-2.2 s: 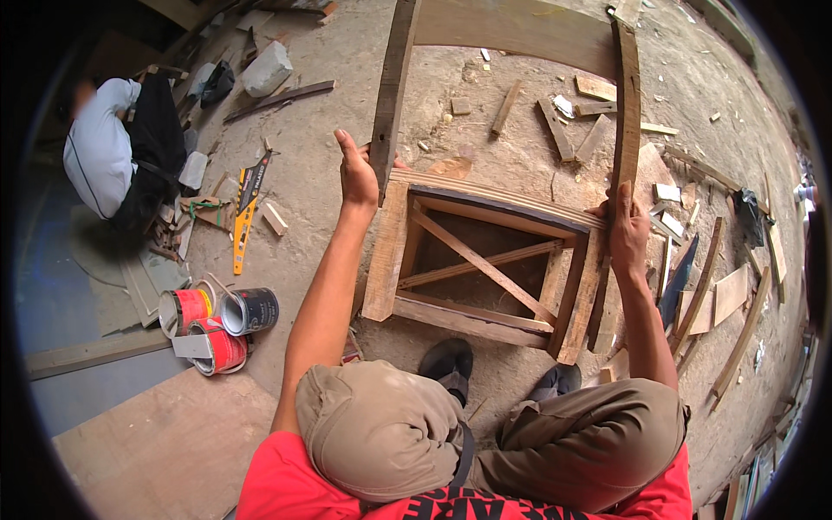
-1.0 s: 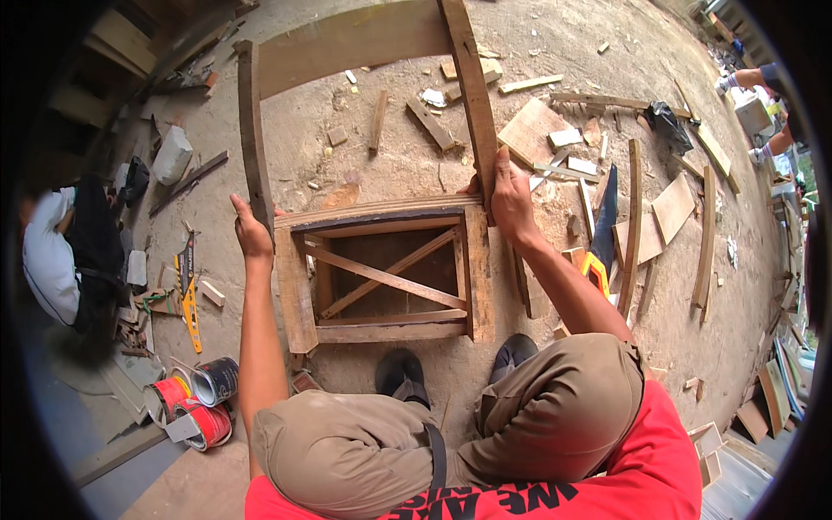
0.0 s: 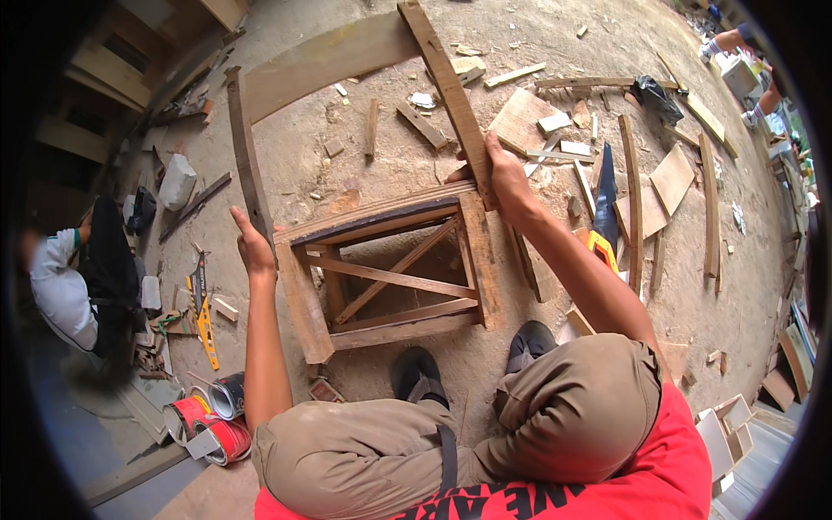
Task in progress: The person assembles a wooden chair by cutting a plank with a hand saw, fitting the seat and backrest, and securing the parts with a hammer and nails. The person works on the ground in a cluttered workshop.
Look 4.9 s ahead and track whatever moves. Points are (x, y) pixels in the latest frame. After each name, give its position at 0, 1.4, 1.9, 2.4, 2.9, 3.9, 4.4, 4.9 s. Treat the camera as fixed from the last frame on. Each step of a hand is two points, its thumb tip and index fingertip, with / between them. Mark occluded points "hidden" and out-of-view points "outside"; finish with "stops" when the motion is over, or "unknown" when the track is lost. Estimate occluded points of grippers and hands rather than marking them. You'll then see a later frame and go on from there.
wooden chair: (374, 214) (382, 148) (392, 139) (384, 139) (387, 141) (375, 135) stops
left hand: (235, 206)/(272, 216) (301, 175)/(279, 149) (347, 145)/(322, 134) (373, 142)/(339, 130) (373, 146)/(340, 121) (371, 181)/(370, 149) (441, 264)/(455, 242) (441, 259)/(453, 235)
right hand: (497, 128)/(460, 150) (346, 130)/(352, 102) (451, 150)/(456, 91) (445, 141)/(447, 85) (399, 124)/(387, 98) (477, 211)/(477, 195) (560, 283)/(563, 277) (600, 234)/(603, 233)

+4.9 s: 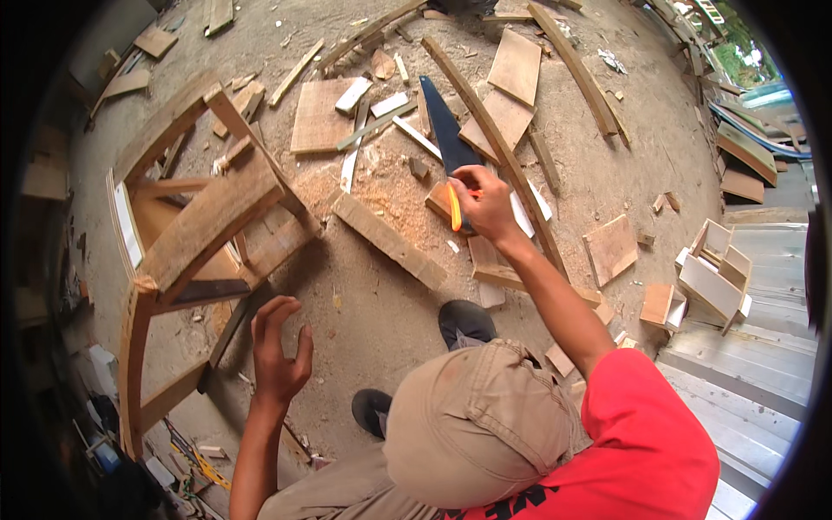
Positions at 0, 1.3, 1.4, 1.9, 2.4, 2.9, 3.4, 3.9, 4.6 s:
left hand: (304, 329)/(296, 306) (469, 9)/outside (467, 4)/outside outside outside outside outside outside unknown
right hand: (452, 181)/(457, 176) (540, 98)/(552, 97) (539, 98)/(551, 97) (540, 98)/(552, 96) (548, 87)/(548, 91) outside outside outside unknown

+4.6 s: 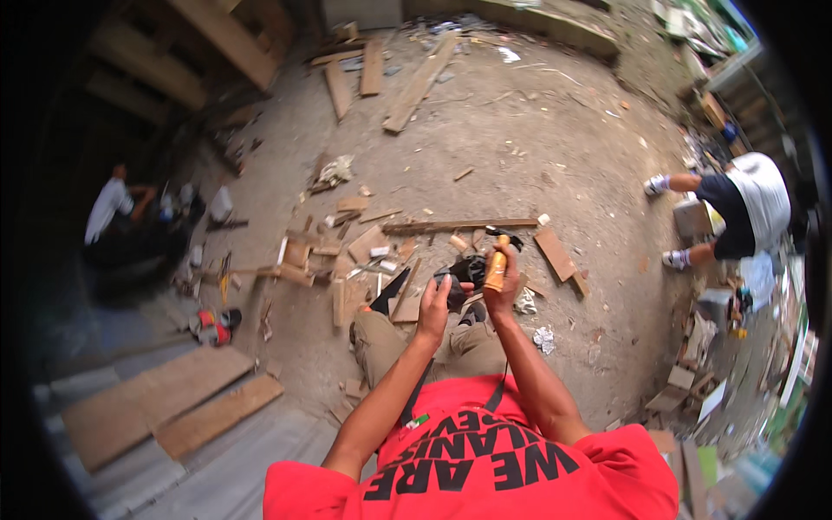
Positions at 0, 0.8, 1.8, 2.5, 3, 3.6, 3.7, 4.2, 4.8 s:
black plastic bag: (463, 274) (233, 308) (188, 334) (227, 361) (284, 335) (295, 300) (290, 299) (298, 296) (302, 296)
claw hammer with wooden handle: (498, 260) (312, 292) (233, 313) (257, 354) (292, 325) (316, 290) (319, 287) (323, 294) (328, 302)
left hand: (446, 275)/(457, 278) (227, 325)/(235, 303) (185, 334)/(192, 325) (209, 343)/(211, 339) (272, 329)/(273, 327) (287, 293)/(287, 291) stops
right hand: (484, 258)/(494, 247) (312, 303)/(329, 285) (228, 325)/(247, 320) (256, 359)/(262, 356) (290, 333)/(298, 332) (314, 295)/(322, 296) (321, 292)/(327, 293) (320, 293)/(323, 289) (313, 296)/(315, 295)

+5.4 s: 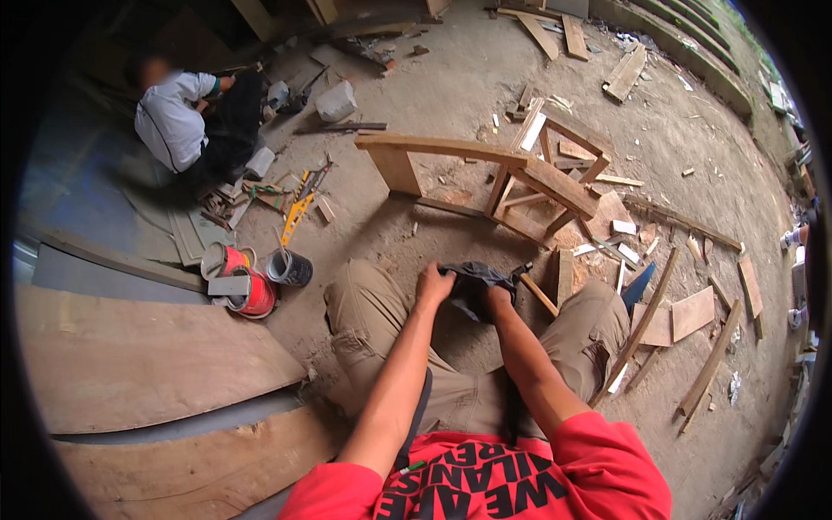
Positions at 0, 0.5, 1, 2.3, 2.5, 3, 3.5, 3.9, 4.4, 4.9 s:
wooden chair: (510, 172) (510, 172) (510, 172) (510, 172) (510, 172) (487, 168) (490, 172) (493, 175) (492, 173) (495, 180)
black plastic bag: (473, 289) (463, 286) (472, 290) (467, 315) stops
small metal nail: hidden hidden hidden (468, 250) (457, 248) (445, 244) (431, 230) (476, 223) hidden hidden
left hand: (454, 272)/(441, 265) (430, 265)/(424, 257) (451, 270)/(440, 250) (472, 258)/(477, 250) (461, 251)/(463, 244) (447, 245)/(446, 242) (435, 227)/(437, 225) (476, 228)/(473, 218) (495, 169)/(485, 147) (504, 174)/(489, 153)
right hand: (479, 292)/(480, 292) (480, 288)/(480, 287) (478, 280)/(478, 277) (473, 249)/(473, 249) (465, 229)/(474, 204) (468, 155)/(474, 126) (465, 190)/(471, 167) (480, 225)/(479, 219) (538, 160)/(540, 159) (546, 169)/(548, 169)

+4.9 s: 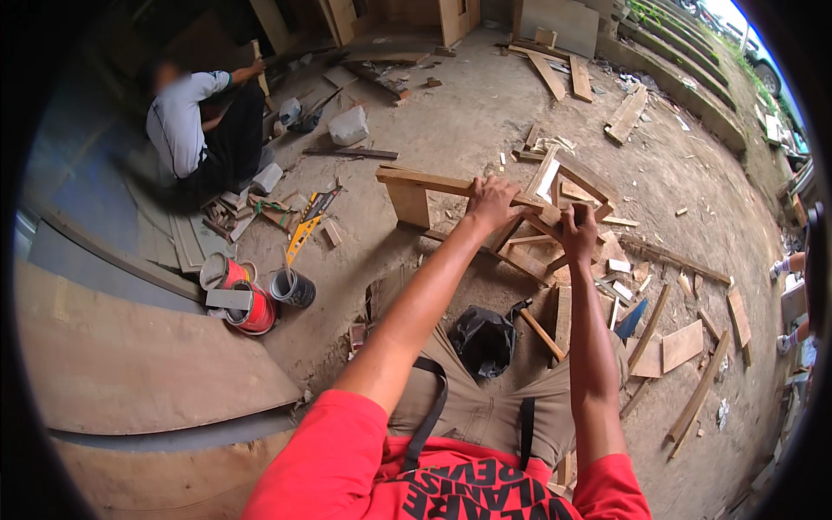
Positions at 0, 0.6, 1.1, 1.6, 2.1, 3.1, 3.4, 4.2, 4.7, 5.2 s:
wooden chair: (520, 214) (523, 229) (525, 239) (521, 249) (531, 222) (526, 223) (564, 231) (516, 220) (515, 231) (512, 230)
left hand: (530, 210)/(517, 188) (496, 243)/(477, 226) (490, 263)/(463, 243) (485, 280)/(462, 257) (505, 248)/(479, 228) (388, 212)/(383, 204) (463, 173)/(454, 158) (565, 202)/(561, 174) (396, 202)/(415, 196) (398, 212)/(424, 206)
right hand: (569, 208)/(570, 207) (573, 236)/(573, 236) (570, 246)/(573, 245) (565, 258)/(568, 256) (573, 230)/(578, 228) (578, 233)/(583, 231) (623, 261)/(622, 260) (611, 234)/(607, 233) (605, 253)/(604, 247) (598, 266)/(592, 257)

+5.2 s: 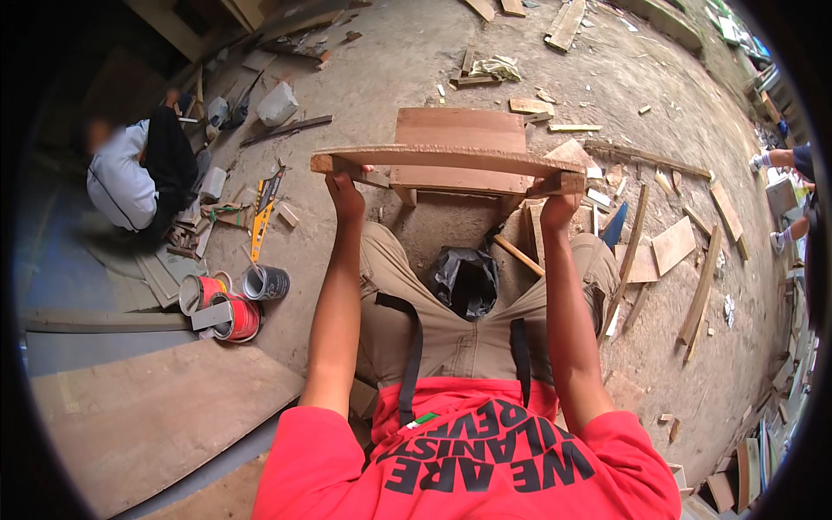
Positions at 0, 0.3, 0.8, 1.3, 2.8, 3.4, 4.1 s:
wooden chair: (458, 162) (455, 162) (459, 166) (492, 155) (440, 175) (437, 166) (439, 164)
small metal nail: hidden hidden hidden hidden (460, 138) (446, 148) (440, 151)
left hand: (331, 179)/(360, 164) (346, 171)/(374, 167) (357, 46)/(364, 87) (502, 63)/(475, 55) (431, 137)/(432, 134) (429, 169)/(432, 146) (437, 162)/(439, 150)
right hand: (562, 179)/(553, 171) (567, 165)/(563, 159) (604, 85)/(593, 81) (612, 139)/(605, 135) (471, 134)/(467, 126) (457, 151)/(456, 144) (449, 160)/(447, 152)

